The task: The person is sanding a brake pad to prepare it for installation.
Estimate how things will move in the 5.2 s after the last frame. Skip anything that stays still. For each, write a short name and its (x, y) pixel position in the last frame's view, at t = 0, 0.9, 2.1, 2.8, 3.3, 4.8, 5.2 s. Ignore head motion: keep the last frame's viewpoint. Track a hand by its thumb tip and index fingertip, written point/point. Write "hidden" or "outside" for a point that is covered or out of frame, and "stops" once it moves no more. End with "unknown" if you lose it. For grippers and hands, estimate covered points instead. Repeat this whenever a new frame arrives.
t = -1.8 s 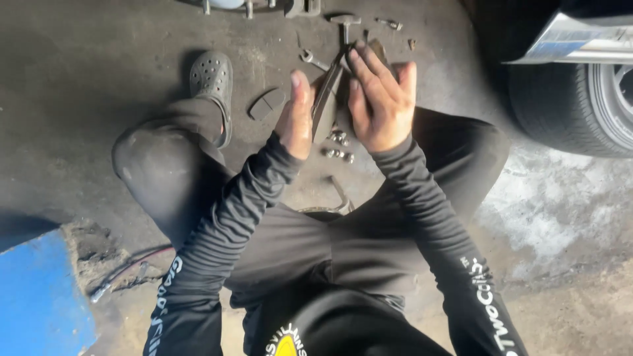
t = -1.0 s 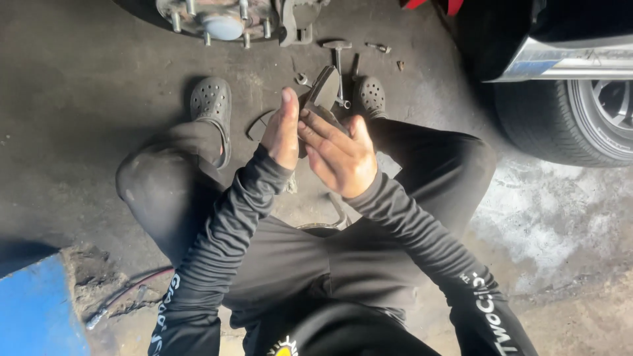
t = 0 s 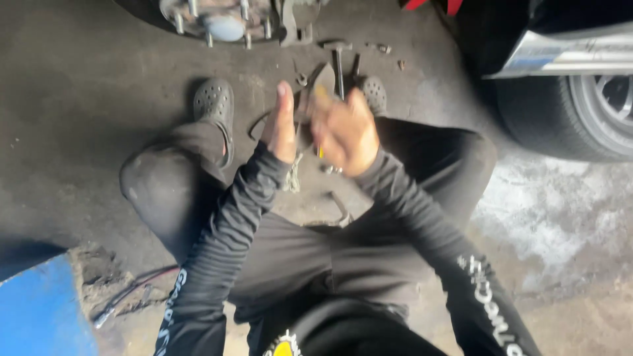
grey brake pad: (316, 99) (292, 96) (297, 104) (304, 97) (298, 88) (267, 70) (280, 60)
folded piece of sandpaper: (324, 101) (315, 87) (354, 98) (318, 33) (328, 48) (310, 114) (313, 80)
left hand: (278, 85)/(311, 83) (266, 82)/(274, 72) (265, 89)/(309, 88) (284, 93)/(294, 71) (276, 86)/(298, 69) (253, 63)/(279, 50) (252, 64)/(273, 51)
right hand: (326, 106)/(322, 95) (323, 79)/(317, 55) (386, 91)/(361, 79) (303, 86)/(294, 60) (301, 90)/(294, 61) (294, 125)/(288, 96) (295, 130)/(289, 99)

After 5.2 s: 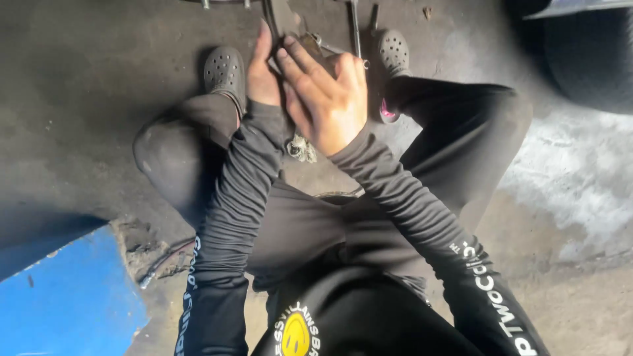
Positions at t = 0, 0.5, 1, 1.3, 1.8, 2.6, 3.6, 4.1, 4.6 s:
grey brake pad: (282, 30) (273, 49) (275, 48) (279, 37) (278, 44) (279, 63) (291, 46) outside outside
folded piece of sandpaper: (312, 49) (314, 75) (315, 82) (318, 61) (323, 62) (324, 101) (413, 83) (448, 74) (435, 74)
left hand: (253, 38)/(274, 20) (244, 34)/(272, 20) (253, 39)/(280, 27) (252, 39)/(280, 35) (250, 41)/(279, 37) (259, 45)/(289, 34) (283, 40)/(306, 34) (297, 14)/outside (281, 6)/outside
right hand: (297, 106)/(286, 73) (303, 118)/(293, 87) (306, 104)/(297, 71) (303, 106)/(293, 74) (304, 106)/(295, 74) (315, 114)/(304, 80) (407, 107)/(408, 81) (453, 89)/(451, 67) (446, 92)/(444, 70)

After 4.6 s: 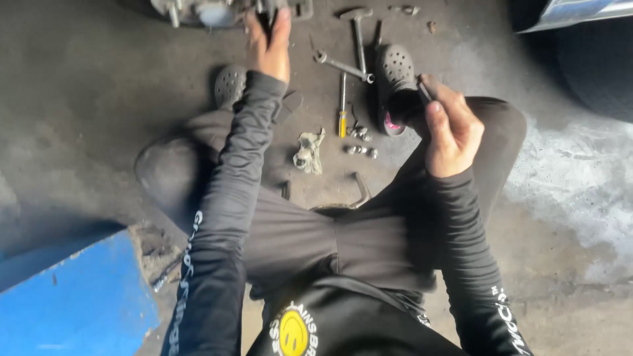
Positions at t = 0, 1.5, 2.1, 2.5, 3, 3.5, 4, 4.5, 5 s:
grey brake pad: (269, 12) (310, 103) (322, 112) (326, 129) (325, 125) (327, 103) (327, 108) (328, 102) (330, 101)
folded piece of sandpaper: (424, 92) (402, 124) (412, 150) (418, 147) (399, 138) (370, 158) (368, 116) (345, 67) (356, 73)
left hand: (283, 26)/(254, 13) (253, 77)/(340, 76) (282, 106)/(347, 80) (280, 90)/(356, 95) (271, 89)/(355, 95) (288, 94)/(343, 85) (289, 105)/(326, 92) (313, 128)/(314, 104) (322, 109)/(329, 88)
right hand: (435, 110)/(434, 88) (401, 139)/(434, 90) (435, 157)/(443, 78) (420, 158)/(434, 138) (397, 143)/(413, 122) (356, 155)/(351, 138) (357, 121)/(371, 112) (314, 86)/(347, 77) (325, 68)/(350, 64)

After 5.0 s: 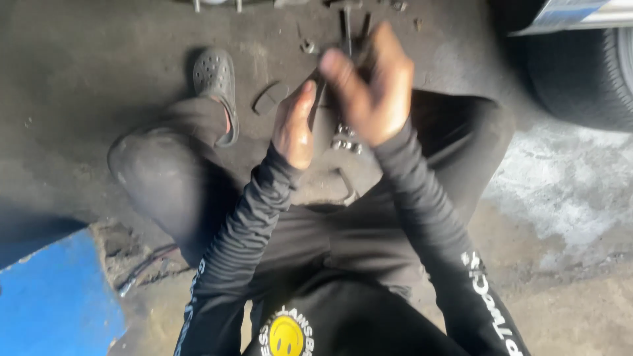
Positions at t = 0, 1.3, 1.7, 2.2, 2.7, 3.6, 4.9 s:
grey brake pad: (319, 94) (324, 86) (319, 102) (317, 93) (304, 86) (313, 84) (299, 86)
folded piece of sandpaper: (354, 64) (354, 18) (346, 64) (346, 48) (331, 73) (342, 42) (360, 145)
left hand: (312, 102)/(319, 80) (301, 115)/(300, 88) (307, 99)/(322, 83) (296, 111)/(297, 87) (268, 87)/(265, 63) (282, 80)/(302, 80) (284, 109)/(261, 49)
right hand: (323, 57)/(347, 54) (321, 54)/(338, 45) (324, 59)/(356, 63) (322, 49)/(337, 47) (300, 72)/(319, 62) (305, 69)/(321, 50) (370, 108)/(337, 103)

